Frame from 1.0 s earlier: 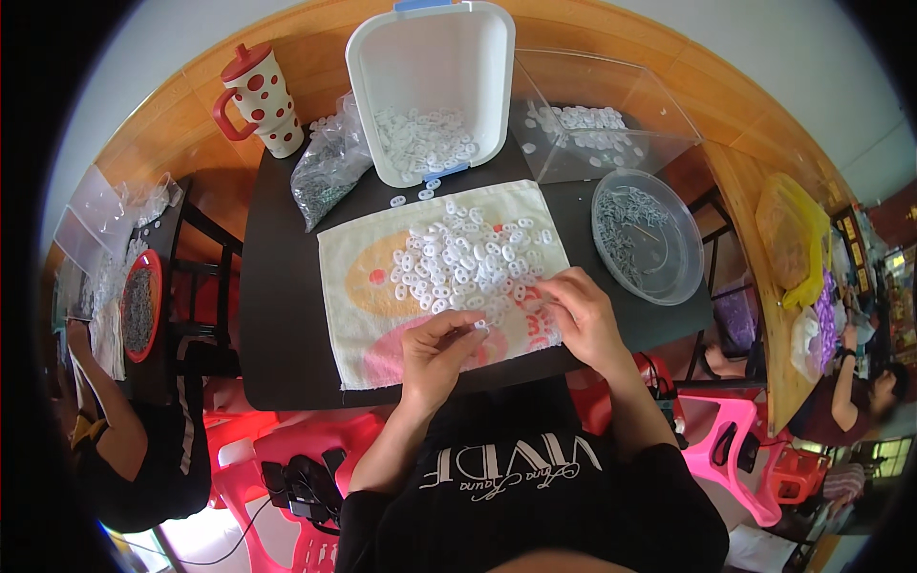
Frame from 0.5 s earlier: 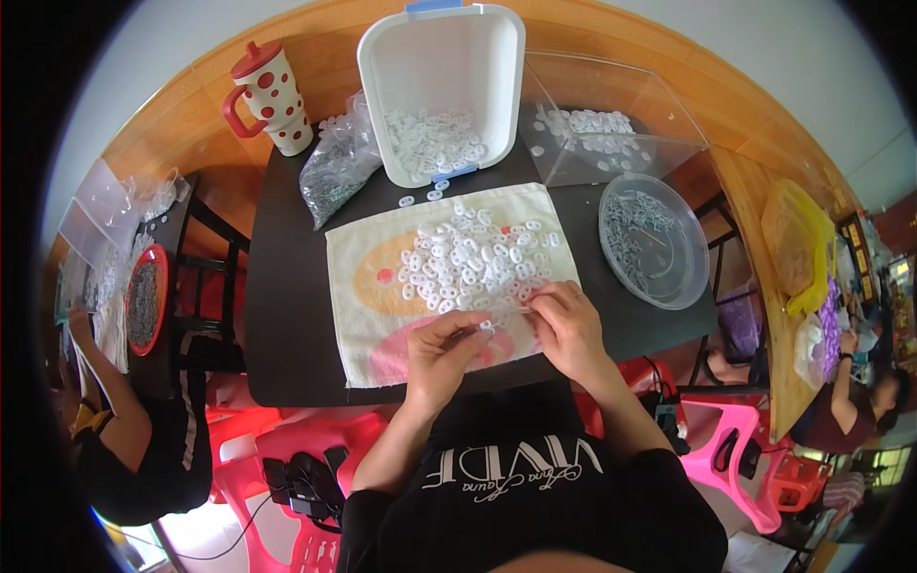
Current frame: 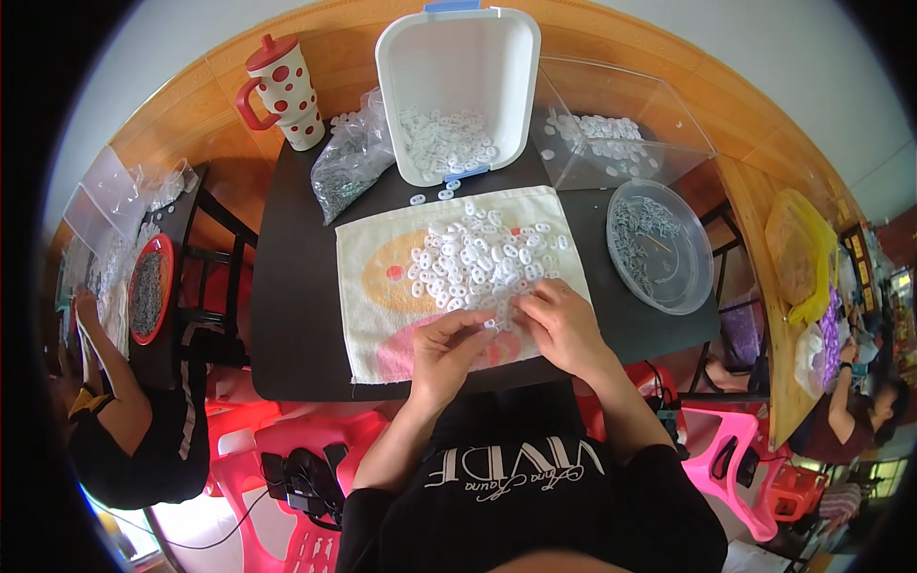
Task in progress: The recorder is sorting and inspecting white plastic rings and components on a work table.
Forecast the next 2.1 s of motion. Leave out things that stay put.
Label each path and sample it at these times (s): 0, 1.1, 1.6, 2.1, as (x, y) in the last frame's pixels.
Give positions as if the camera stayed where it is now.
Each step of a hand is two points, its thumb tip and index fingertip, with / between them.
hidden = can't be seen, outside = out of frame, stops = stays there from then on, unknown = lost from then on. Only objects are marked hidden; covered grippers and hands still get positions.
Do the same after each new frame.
small white plastic ring: (490, 324) (509, 327) stops
left hand: (490, 334)/(491, 314) (508, 337)/(510, 318) stops

